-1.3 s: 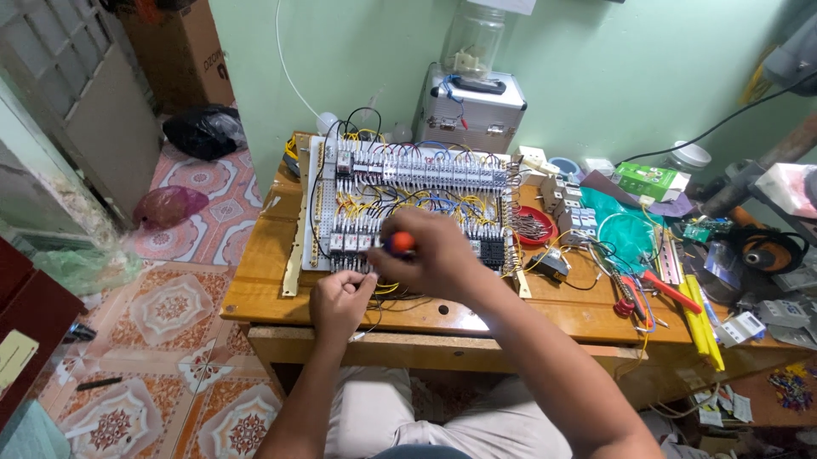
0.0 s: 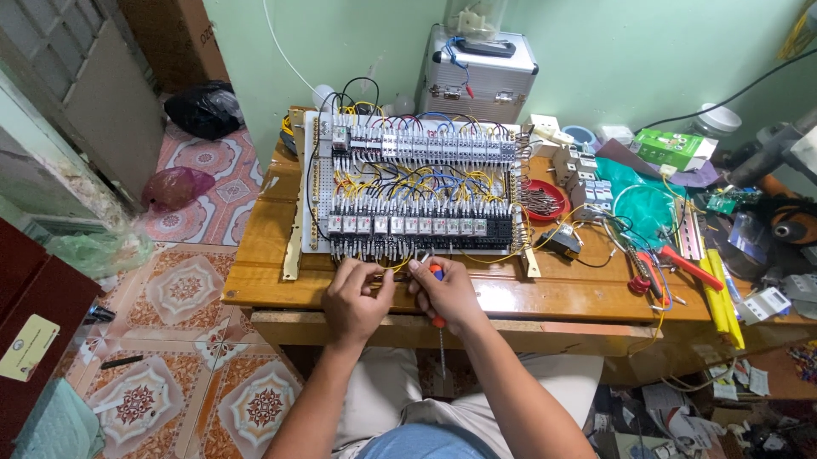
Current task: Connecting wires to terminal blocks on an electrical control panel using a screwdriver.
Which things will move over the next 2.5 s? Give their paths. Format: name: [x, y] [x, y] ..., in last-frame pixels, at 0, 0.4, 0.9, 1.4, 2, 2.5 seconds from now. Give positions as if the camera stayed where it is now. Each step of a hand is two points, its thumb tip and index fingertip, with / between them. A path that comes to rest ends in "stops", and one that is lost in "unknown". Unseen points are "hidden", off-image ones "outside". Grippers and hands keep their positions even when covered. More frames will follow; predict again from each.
yellow wire with white ferrule: [400, 266] [406, 263] [412, 261] [420, 262] stops
left hand: [383, 274]/[380, 274] [411, 275]/[409, 275] [417, 270]/[417, 274] stops
right hand: [410, 264]/[416, 283] [419, 259]/[418, 270] [420, 256]/[418, 264] [434, 253]/[425, 253] [433, 257]/[429, 256] [432, 262]/[428, 254]

